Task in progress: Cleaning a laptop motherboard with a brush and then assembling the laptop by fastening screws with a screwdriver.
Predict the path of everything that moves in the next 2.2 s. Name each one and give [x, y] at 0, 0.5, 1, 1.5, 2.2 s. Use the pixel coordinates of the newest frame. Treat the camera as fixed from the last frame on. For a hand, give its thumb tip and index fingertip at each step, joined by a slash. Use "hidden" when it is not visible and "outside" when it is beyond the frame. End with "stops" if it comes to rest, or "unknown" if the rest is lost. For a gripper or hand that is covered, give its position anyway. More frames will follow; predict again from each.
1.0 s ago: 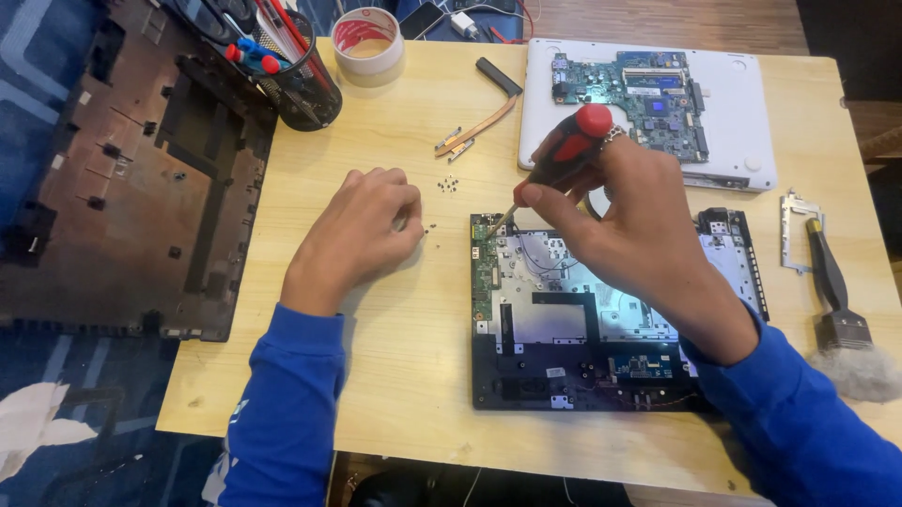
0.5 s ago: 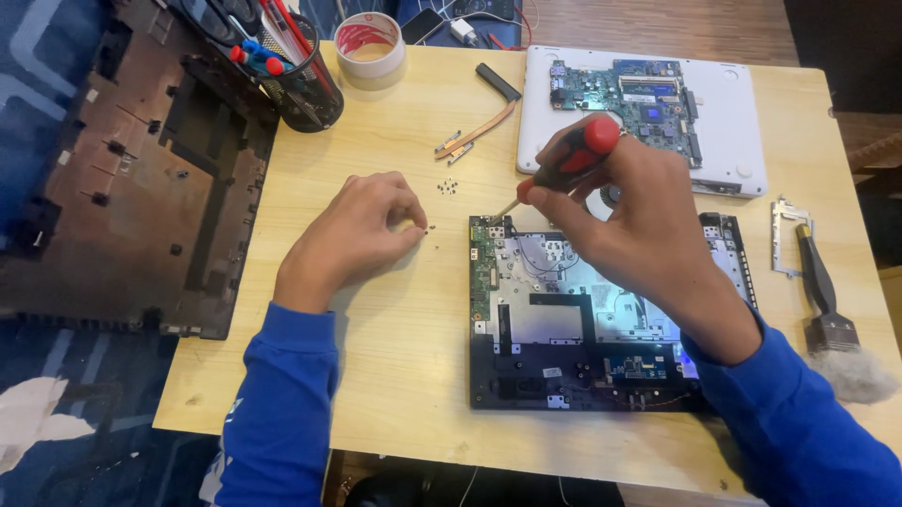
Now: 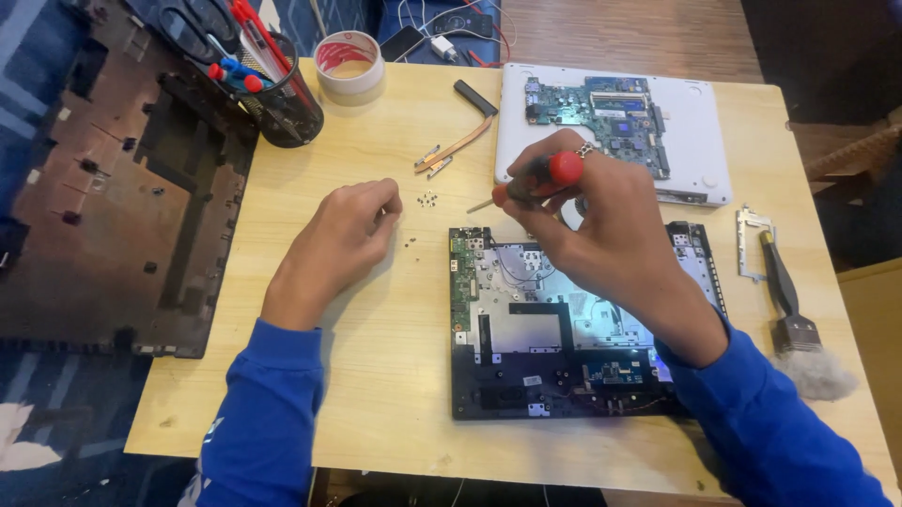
left hand: [381, 219]/[385, 224] [393, 234]/[400, 236] [391, 228]/[393, 237] [410, 221]/[412, 225] [486, 253]/[493, 242]

